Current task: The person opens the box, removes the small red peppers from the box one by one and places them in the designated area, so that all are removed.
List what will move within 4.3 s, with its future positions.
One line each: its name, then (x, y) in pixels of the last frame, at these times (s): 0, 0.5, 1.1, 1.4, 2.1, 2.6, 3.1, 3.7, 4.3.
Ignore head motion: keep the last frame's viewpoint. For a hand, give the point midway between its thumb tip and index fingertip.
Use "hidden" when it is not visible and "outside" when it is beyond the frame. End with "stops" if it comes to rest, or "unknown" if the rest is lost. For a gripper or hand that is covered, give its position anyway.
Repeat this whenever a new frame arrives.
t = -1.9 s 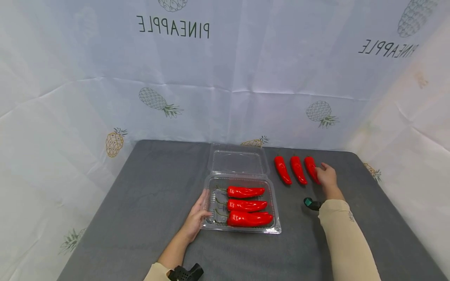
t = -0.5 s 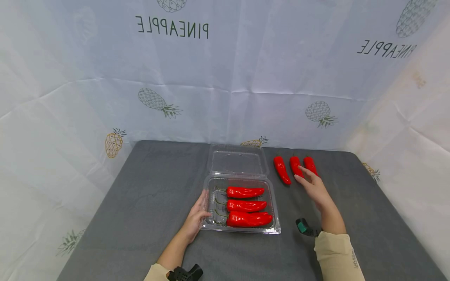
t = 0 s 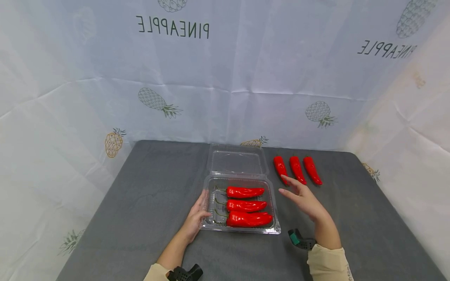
red pepper: (248, 219) (248, 219) (248, 219) (248, 219) (247, 219) (248, 216) (259, 209) (274, 199) (289, 197)
right hand: (283, 185) (268, 197) (246, 214) (243, 222) (242, 223) (243, 218) (254, 209) (272, 195) (289, 190)

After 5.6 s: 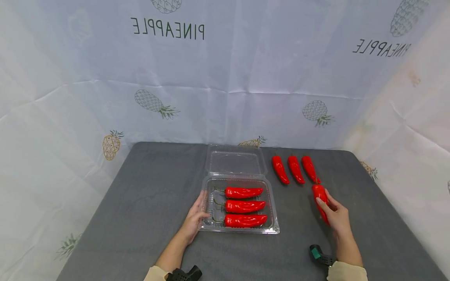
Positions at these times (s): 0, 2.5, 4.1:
red pepper: (321, 202) (324, 167) (322, 167)
right hand: (325, 196) (334, 170) (331, 163)

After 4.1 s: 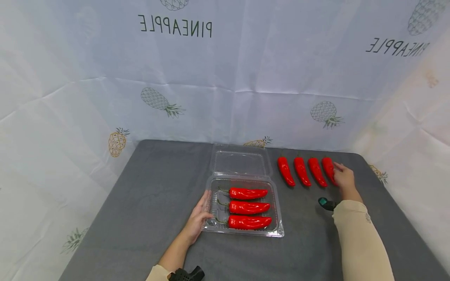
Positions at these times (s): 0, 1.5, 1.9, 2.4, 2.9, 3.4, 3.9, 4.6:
red pepper: (249, 222) (249, 222) (249, 222) (249, 222) (249, 222) (247, 224) (245, 224) (239, 222)
right hand: (339, 166) (304, 174) (284, 180) (262, 198) (251, 223) (247, 226) (242, 223) (233, 221)

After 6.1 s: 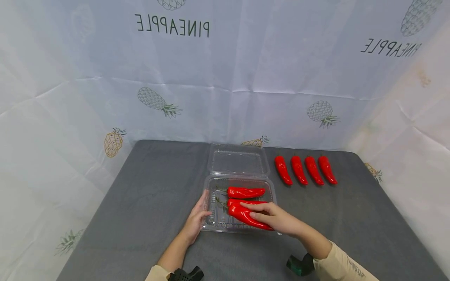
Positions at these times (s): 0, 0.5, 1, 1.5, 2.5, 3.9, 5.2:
red pepper: (248, 216) (255, 215) (269, 209) (291, 200) (304, 202) (300, 204) (295, 196)
right hand: (245, 213) (253, 210) (269, 203) (293, 194) (309, 198) (306, 201) (291, 187)

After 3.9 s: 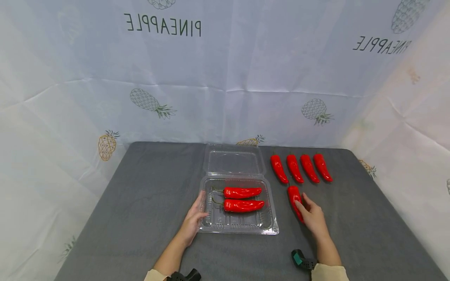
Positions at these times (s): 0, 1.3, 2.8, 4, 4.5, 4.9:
red pepper: (296, 203) (290, 196) stops
right hand: (303, 199) (287, 186) (240, 203) (239, 218) (232, 216) (231, 212)

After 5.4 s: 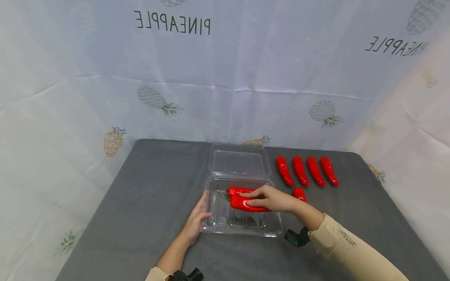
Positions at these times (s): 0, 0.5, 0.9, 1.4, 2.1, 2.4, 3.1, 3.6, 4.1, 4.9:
red pepper: (249, 205) (256, 206) (266, 208) (286, 204) (312, 198) (319, 199) (320, 203) stops
right hand: (245, 202) (255, 203) (265, 203) (287, 198) (316, 191) (324, 193) (326, 198) (324, 198) (326, 199) (320, 193)

